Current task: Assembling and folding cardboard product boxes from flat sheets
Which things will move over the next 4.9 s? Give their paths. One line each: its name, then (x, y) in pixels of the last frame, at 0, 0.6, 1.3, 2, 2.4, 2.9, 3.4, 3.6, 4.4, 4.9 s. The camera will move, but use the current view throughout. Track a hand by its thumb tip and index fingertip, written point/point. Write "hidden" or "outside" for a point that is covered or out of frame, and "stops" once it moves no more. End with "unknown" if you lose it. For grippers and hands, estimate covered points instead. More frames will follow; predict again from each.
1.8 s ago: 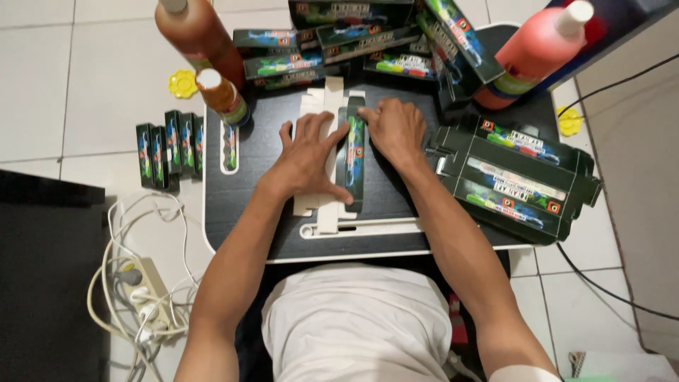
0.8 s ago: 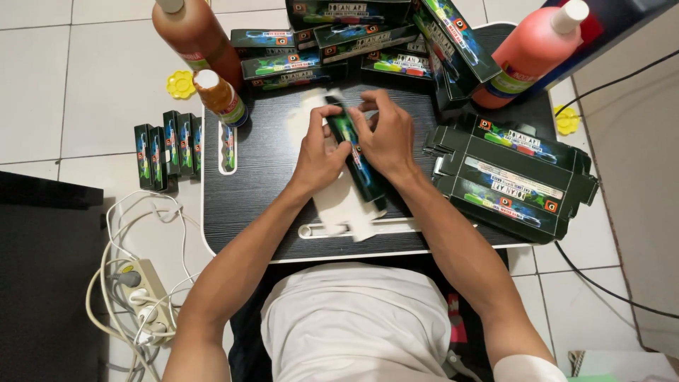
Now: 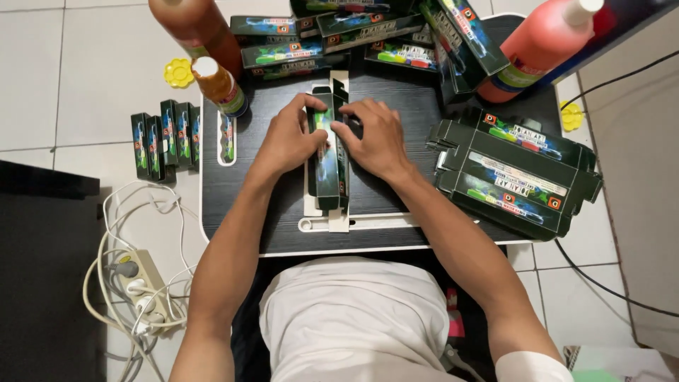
left hand: (319, 138)/(322, 109) (340, 170)/(331, 120) (340, 172)/(329, 121) (344, 178)/(333, 124) (351, 173)/(334, 120) (342, 191)/(335, 125) stops
right hand: (332, 126)/(340, 113) (346, 110)/(360, 114) (350, 140)/(371, 143) (358, 189)/(383, 192) (357, 209)/(378, 195) (349, 206)/(370, 167) (354, 171)/(372, 132) (351, 155)/(371, 130) (351, 111)/(373, 117) (353, 169)/(378, 170)

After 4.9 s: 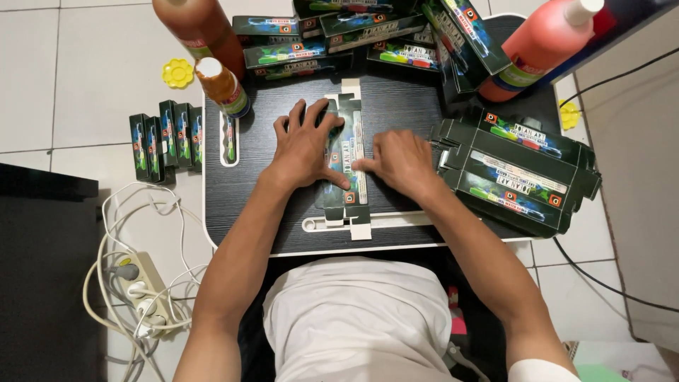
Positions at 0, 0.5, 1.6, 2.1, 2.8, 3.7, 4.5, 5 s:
left hand: (349, 190)/(339, 124) (359, 177)/(338, 109) (343, 116)/(332, 79) (344, 117)/(339, 84) (357, 133)/(350, 83) (369, 186)/(355, 110) stops
right hand: (358, 166)/(383, 167) (357, 168)/(378, 164) (364, 116)/(366, 104) (371, 122)/(367, 107) (361, 135)/(382, 98) (364, 106)/(384, 114) (365, 98)/(386, 111) (366, 127)/(387, 133)

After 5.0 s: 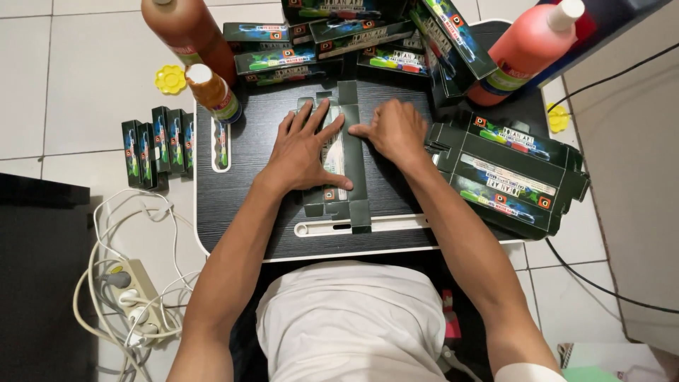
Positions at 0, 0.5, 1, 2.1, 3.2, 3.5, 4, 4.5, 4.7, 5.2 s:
flat cardboard box blank, dark green print with white inside: (335, 158) (334, 158) (336, 159) (333, 159) (331, 157) (333, 160) (347, 164) (348, 148) (348, 157) (362, 177)
left hand: (353, 190)/(341, 117) (353, 190)/(342, 118) (355, 192)/(342, 118) (353, 193)/(341, 118) (333, 125)/(298, 88) (333, 126)/(303, 93) (327, 115)/(317, 79) (312, 106)/(279, 77) (306, 118)/(287, 87) (320, 127)/(313, 89)
right hand: (354, 133)/(375, 138) (356, 175)/(380, 182) (360, 202)/(383, 202) (353, 169)/(372, 147) (356, 109)/(374, 127) (352, 109)/(358, 118) (355, 92)/(347, 107) (371, 116)/(367, 93) (367, 125)/(368, 107) (343, 151)/(344, 122)

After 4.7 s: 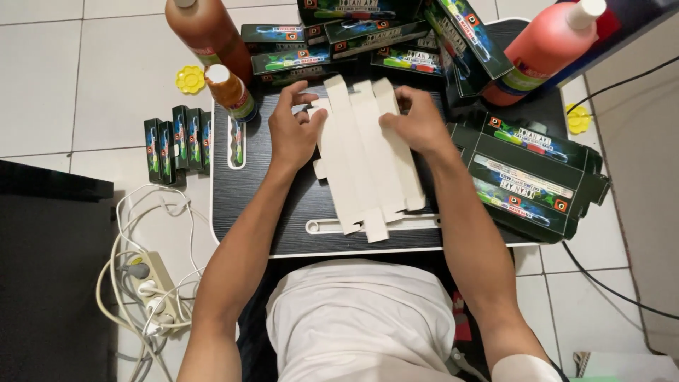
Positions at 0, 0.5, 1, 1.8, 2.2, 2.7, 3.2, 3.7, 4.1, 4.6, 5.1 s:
flat cardboard box blank, dark green print with white inside: (363, 155) (376, 174) (377, 173) (378, 174) (379, 172) (380, 174) (380, 173) (365, 173) stops
left hand: (322, 115)/(304, 84) (335, 124)/(329, 86) (341, 129)/(342, 122) (333, 145)/(332, 142) (331, 149)/(330, 146) (333, 150)/(328, 145) (338, 146)/(330, 134) (332, 111)/(329, 113) (331, 125)/(334, 101) (325, 125)/(337, 111) (339, 126)/(343, 115)
right hand: (382, 122)/(384, 105) (358, 149)/(359, 120) (357, 147)/(351, 122) (350, 149)/(342, 139) (348, 147)/(344, 135) (348, 149)/(340, 135) (354, 140)/(350, 123) (365, 153)/(360, 125) (359, 153)/(358, 121) (353, 146)/(359, 103) (358, 143)/(364, 110)

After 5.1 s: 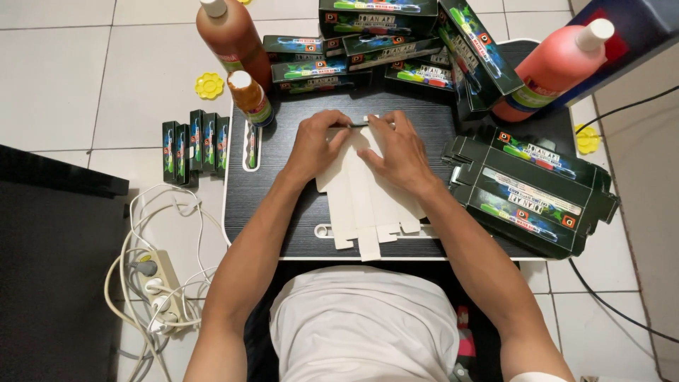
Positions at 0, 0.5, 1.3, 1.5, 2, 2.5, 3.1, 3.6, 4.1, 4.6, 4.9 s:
left hand: (346, 134)/(351, 123) (329, 131)/(343, 121) (343, 148)/(342, 141) (343, 147)/(340, 140) (344, 148)/(341, 140) (344, 149)/(340, 139) (347, 146)/(340, 135) (345, 137)/(348, 127) (331, 121)/(328, 98) (348, 130)/(345, 114) (346, 135)/(348, 132)
right hand: (364, 151)/(371, 119) (369, 151)/(358, 142) (358, 156)/(349, 152) (358, 147)/(356, 150) (358, 151)/(354, 143) (358, 151)/(351, 145) (364, 143)/(360, 137) (363, 151)/(361, 135) (364, 155)/(368, 141) (360, 155)/(367, 140) (358, 153)/(362, 119)

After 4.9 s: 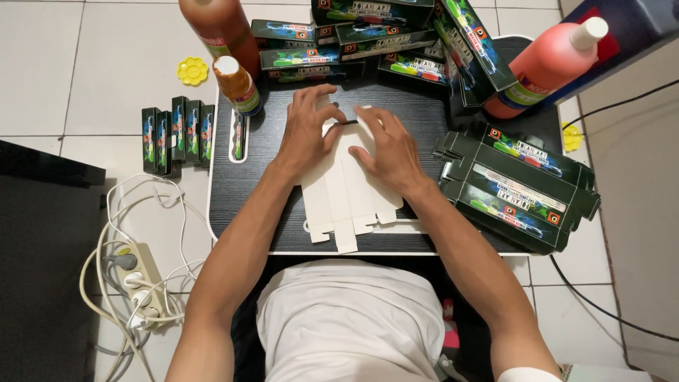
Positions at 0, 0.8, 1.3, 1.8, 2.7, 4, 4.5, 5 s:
flat cardboard box blank, dark green print with white inside: (348, 173) (349, 172) (349, 172) (349, 173) (352, 173) (353, 190) stops
left hand: (340, 127)/(342, 124) (337, 126)/(323, 105) (340, 128)/(333, 119) (338, 126)/(332, 119) (351, 130)/(343, 120) (347, 127)/(353, 129) (354, 133)/(354, 139) (356, 132)/(354, 139)
right hand: (352, 146)/(357, 111) (352, 147)/(345, 133) (350, 144)/(348, 127) (347, 143)/(352, 125) (354, 143)/(359, 125) (373, 135)/(368, 132) (371, 146)/(363, 134) (371, 144)/(368, 135)

